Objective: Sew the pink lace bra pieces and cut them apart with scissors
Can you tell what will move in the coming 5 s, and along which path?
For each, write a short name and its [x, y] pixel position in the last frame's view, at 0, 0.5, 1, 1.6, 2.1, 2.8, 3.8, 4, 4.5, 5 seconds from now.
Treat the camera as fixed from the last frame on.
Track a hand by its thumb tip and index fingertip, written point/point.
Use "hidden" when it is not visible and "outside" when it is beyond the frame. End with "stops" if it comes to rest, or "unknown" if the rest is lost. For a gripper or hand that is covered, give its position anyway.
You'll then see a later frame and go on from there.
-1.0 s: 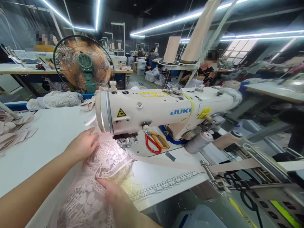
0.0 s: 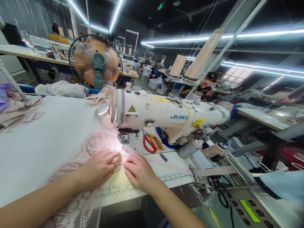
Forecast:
pink lace bra: [90, 170] [91, 161] [92, 151] [90, 150] [90, 146] [91, 139] [105, 162] [104, 165] stops
left hand: [114, 168]/[122, 166] [113, 160]/[121, 161] [112, 150]/[119, 151] [110, 148]/[118, 151] [110, 141]/[118, 144] [109, 135]/[115, 138] [109, 144]/[104, 145] [102, 147]/[103, 148] [108, 152]/[115, 149] [114, 148]/[119, 146]
right hand: [127, 171]/[126, 172] [124, 167]/[123, 165] [121, 160]/[121, 154] [122, 163]/[121, 160] [122, 160]/[120, 157] [123, 160]/[119, 156] [117, 163]/[119, 172] [120, 163]/[117, 159] [121, 162]/[117, 156] [121, 162]/[118, 155]

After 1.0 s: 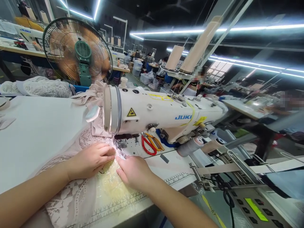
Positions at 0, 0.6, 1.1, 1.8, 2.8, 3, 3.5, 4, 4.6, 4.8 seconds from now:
pink lace bra: [82, 165] [79, 163] [80, 159] [80, 150] [100, 177] stops
left hand: [107, 159]/[116, 159] [104, 157]/[114, 159] [103, 148]/[114, 151] [103, 141]/[110, 144] [103, 153]/[96, 155] [94, 156]/[96, 158] [103, 161]/[111, 156] [109, 156]/[115, 153] [111, 156]/[114, 156] [110, 155]/[112, 157]
right hand: [118, 170]/[118, 161] [120, 173]/[119, 168] [121, 170]/[117, 166] [121, 170]/[116, 165] [114, 175]/[117, 185] [117, 174]/[113, 169] [119, 172]/[114, 164] stops

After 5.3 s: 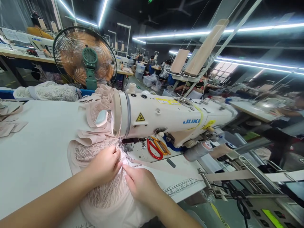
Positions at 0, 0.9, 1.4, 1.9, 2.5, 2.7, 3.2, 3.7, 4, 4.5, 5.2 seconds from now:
pink lace bra: [107, 182] [107, 183] [107, 181] [108, 177] [111, 176] [111, 174] [110, 168] [110, 164] [110, 160] [112, 160] [109, 152]
left hand: [118, 161]/[116, 162] [120, 156]/[117, 158] [120, 155]/[116, 154] [106, 153]/[113, 152] [106, 196]/[111, 163] [102, 190]/[107, 159] [98, 177]/[102, 149] [99, 165]/[104, 140] [99, 157]/[103, 136] [101, 149]/[103, 140] [112, 188]/[117, 168]
right hand: [127, 177]/[122, 168] [127, 170]/[124, 171] [127, 168]/[122, 162] [126, 170]/[123, 166] [130, 173]/[130, 175] [130, 170]/[130, 172] [130, 171]/[127, 168] [131, 174]/[125, 158] [131, 173]/[125, 160] [129, 172]/[127, 166] [142, 196]/[136, 200]

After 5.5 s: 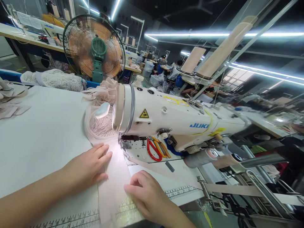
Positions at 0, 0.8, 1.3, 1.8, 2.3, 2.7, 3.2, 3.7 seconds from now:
pink lace bra: [107, 141] [105, 132] [103, 129] [103, 127] [100, 125] [99, 123] [97, 118] [101, 115]
left hand: [103, 172]/[111, 155] [101, 154]/[111, 146] [112, 183]/[121, 174] [110, 179]/[122, 176] [107, 162]/[119, 163] [107, 152]/[117, 153] [110, 144]/[117, 143] [108, 138]/[114, 135]
right hand: [136, 194]/[128, 196] [136, 178]/[128, 176] [133, 182]/[127, 181] [133, 180]/[128, 179] [129, 172]/[123, 164] [128, 169]/[122, 156] [145, 157]/[145, 162] [156, 151]/[156, 151]

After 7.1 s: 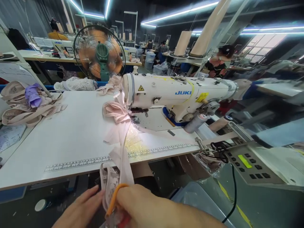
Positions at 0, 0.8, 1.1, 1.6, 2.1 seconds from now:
pink lace bra: [116, 168] [107, 196] [112, 199] [114, 195] [117, 195]
red and orange handled scissors: [115, 209] [117, 172] [110, 178] [110, 172] [112, 168]
right hand: outside/[122, 215] [129, 178]/[130, 171] [125, 183]/[125, 175] [121, 180]/[125, 172] [120, 176]/[126, 171]

